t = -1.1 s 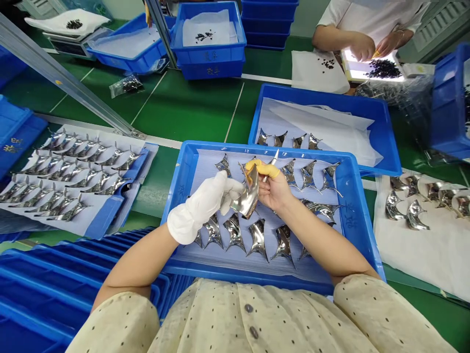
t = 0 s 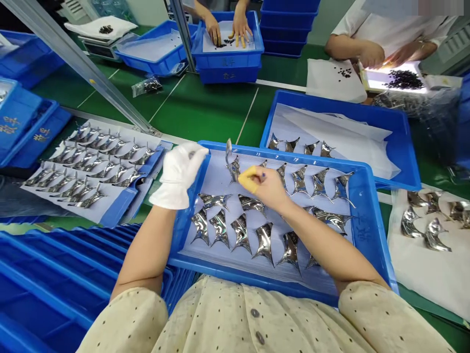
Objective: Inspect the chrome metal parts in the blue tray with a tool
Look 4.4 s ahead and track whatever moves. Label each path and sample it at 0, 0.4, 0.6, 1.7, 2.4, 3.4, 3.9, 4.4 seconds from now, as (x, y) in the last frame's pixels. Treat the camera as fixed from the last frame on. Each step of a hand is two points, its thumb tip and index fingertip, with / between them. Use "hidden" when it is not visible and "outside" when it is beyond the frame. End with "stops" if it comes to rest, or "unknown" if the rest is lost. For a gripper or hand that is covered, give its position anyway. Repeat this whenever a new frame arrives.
curved chrome metal part: (234, 167) (209, 165) stops
curved chrome metal part: (239, 156) (239, 156) (230, 168) (242, 168) (237, 175) (251, 187) (228, 159) (231, 158)
thin pen-like tool with blue end: hidden hidden hidden (274, 171) (267, 195) (274, 162) (279, 171) (277, 161)
left hand: (210, 152)/(207, 157) (200, 145)/(199, 154) (200, 147)/(205, 150) (252, 188)/(233, 191) (233, 173)/(243, 176) (239, 185)/(244, 199) (227, 159)/(224, 173) (224, 153)/(226, 164)
right hand: (236, 180)/(240, 184) (207, 182)/(213, 180) (228, 183)/(232, 175) (248, 170)/(249, 175) (238, 191)/(242, 192) (261, 153)/(256, 175) (250, 181)/(242, 180) (244, 166)/(246, 173)

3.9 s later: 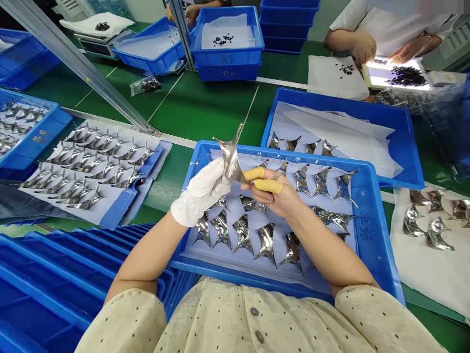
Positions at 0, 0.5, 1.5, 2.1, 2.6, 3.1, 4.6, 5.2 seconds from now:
curved chrome metal part: (231, 162) (234, 159) (232, 172) stops
curved chrome metal part: (263, 165) (260, 167) (258, 170) (252, 170) (247, 176) (253, 173) (253, 189) (233, 169)
thin pen-like tool with blue end: (282, 173) (280, 162) hidden (291, 161) (290, 173) (298, 161) (284, 165) hidden
left hand: (229, 161)/(225, 174) (225, 153)/(227, 165) (228, 163)/(224, 155) (240, 173)/(237, 170) (242, 178)/(239, 184) (250, 195)/(241, 189) (250, 207)/(245, 207) (233, 166)/(232, 171)
right hand: (253, 184)/(244, 182) (246, 167)/(248, 174) (257, 170)/(256, 169) (282, 167)/(255, 159) (256, 184)/(257, 170) (265, 162)/(263, 167) (256, 152)/(268, 175) (254, 188)/(247, 185)

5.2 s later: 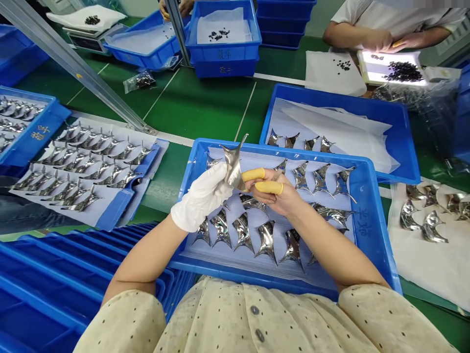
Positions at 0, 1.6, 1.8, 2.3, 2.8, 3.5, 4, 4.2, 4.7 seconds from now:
curved chrome metal part: (233, 167) (252, 174) stops
curved chrome metal part: hidden (288, 172) (300, 187) (298, 202) (311, 180) (267, 174) (253, 167) (255, 167) (248, 168)
thin pen-like tool with blue end: hidden (285, 167) (317, 186) (342, 202) (391, 232) (322, 196) (274, 193) (276, 189) (279, 185)
left hand: (233, 164)/(232, 169) (228, 162)/(228, 159) (225, 160)/(225, 160) (247, 164)/(251, 161) (278, 196)/(288, 180) (271, 193)/(271, 156) (251, 167)/(255, 170) (250, 173)/(249, 174) (256, 184)/(248, 179)
right hand: (255, 186)/(247, 183) (286, 175)/(288, 175) (301, 190)/(306, 191) (314, 201)/(314, 200) (349, 229)/(336, 209) (296, 192)/(290, 183) (256, 185)/(253, 184) (259, 182)/(253, 189) (258, 182)/(247, 186)

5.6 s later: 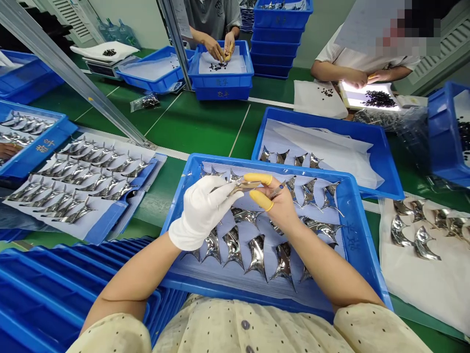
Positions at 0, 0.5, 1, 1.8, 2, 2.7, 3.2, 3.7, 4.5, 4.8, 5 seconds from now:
curved chrome metal part: (244, 185) (246, 192) (235, 189) (230, 179) (238, 181) (255, 189) stops
curved chrome metal part: (290, 186) (290, 186) (290, 186) (290, 186) (290, 186) (271, 185) (258, 184) (242, 194) (237, 183) stops
thin pen-like tool with blue end: (279, 188) (286, 185) (263, 190) (273, 183) (283, 183) (292, 177) (297, 174) (267, 201) (258, 205) (258, 210) (256, 209)
left hand: (238, 192)/(236, 190) (244, 198)/(241, 200) (241, 189)/(224, 203) (228, 173)/(227, 184) (233, 176)/(237, 180) (218, 169)/(220, 168) (247, 190)/(252, 187) (239, 195)/(238, 189) (232, 185)/(236, 187) (226, 189)/(227, 185) (229, 189)/(232, 187)
right hand: (246, 192)/(243, 185) (252, 188)/(249, 187) (243, 197)/(247, 205) (245, 202)/(237, 198) (251, 187)/(252, 191) (263, 190)/(269, 187) (271, 177)/(270, 181) (251, 201)/(245, 199) (236, 203)/(237, 204) (234, 208)/(234, 207) (232, 208)/(234, 208)

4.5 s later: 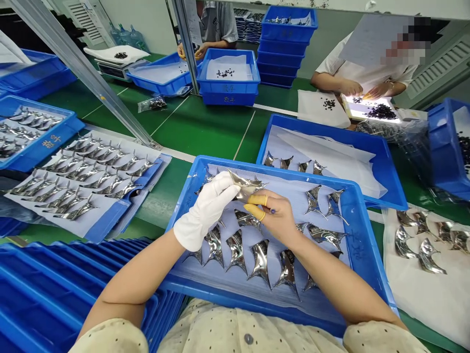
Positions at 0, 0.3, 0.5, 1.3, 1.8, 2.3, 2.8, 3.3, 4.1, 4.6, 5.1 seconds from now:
curved chrome metal part: (246, 186) (247, 188) (246, 189) (243, 186) (242, 183) (243, 185) (280, 194) (275, 193) stops
curved chrome metal part: (314, 199) (314, 199) (314, 199) (314, 199) (314, 199) (314, 199) (314, 199) (314, 199) (319, 200) (314, 194) (291, 194)
thin pen-like tool with blue end: (267, 209) (266, 214) (264, 213) (271, 199) (276, 189) (284, 189) (279, 206) (268, 208) (295, 198) (312, 191) (315, 191)
left hand: (242, 187)/(245, 189) (234, 191)/(235, 187) (239, 192)/(241, 190) (247, 195)/(240, 195) (242, 188)/(238, 190) (243, 182)/(242, 191) (243, 186)/(247, 183) (252, 180)/(251, 181) (261, 182)/(265, 177) (258, 180)/(257, 179) (255, 181)/(257, 182)
right hand: (244, 206)/(245, 207) (243, 210)/(242, 210) (240, 211)/(242, 211) (253, 201)/(251, 205) (255, 198)/(248, 199) (260, 196)/(258, 199) (281, 209)/(281, 208) (272, 210)/(270, 206) (317, 199)/(318, 198) (315, 195)/(314, 193) (302, 183)/(304, 185)

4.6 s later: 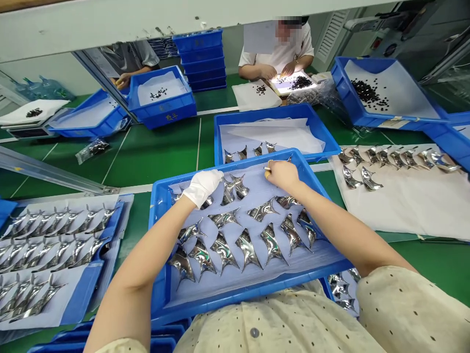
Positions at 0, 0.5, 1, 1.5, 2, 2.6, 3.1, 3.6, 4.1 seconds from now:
curved chrome metal part: (269, 171) (241, 180) (214, 170) (187, 176) (211, 181) (208, 190) (207, 192) (211, 186) (197, 181)
thin pen-like tool with blue end: (267, 169) (262, 169) (251, 169) (237, 190) (237, 183) (234, 198) (245, 191) (237, 162) (238, 169)
left hand: (220, 179)/(221, 179) (218, 182)/(220, 181) (206, 178)/(205, 173) (195, 178)/(200, 189) (208, 191)/(212, 187) (203, 187)/(214, 190) (207, 188)/(212, 203) (215, 194)/(212, 197) (199, 177)/(202, 180)
right hand: (269, 170)/(270, 169) (246, 167)/(250, 167) (220, 181)/(236, 177) (212, 192)/(222, 200) (214, 188)/(216, 188) (213, 202)/(218, 203) (217, 190)/(222, 187) (222, 168)/(222, 184) (218, 189)/(215, 196)

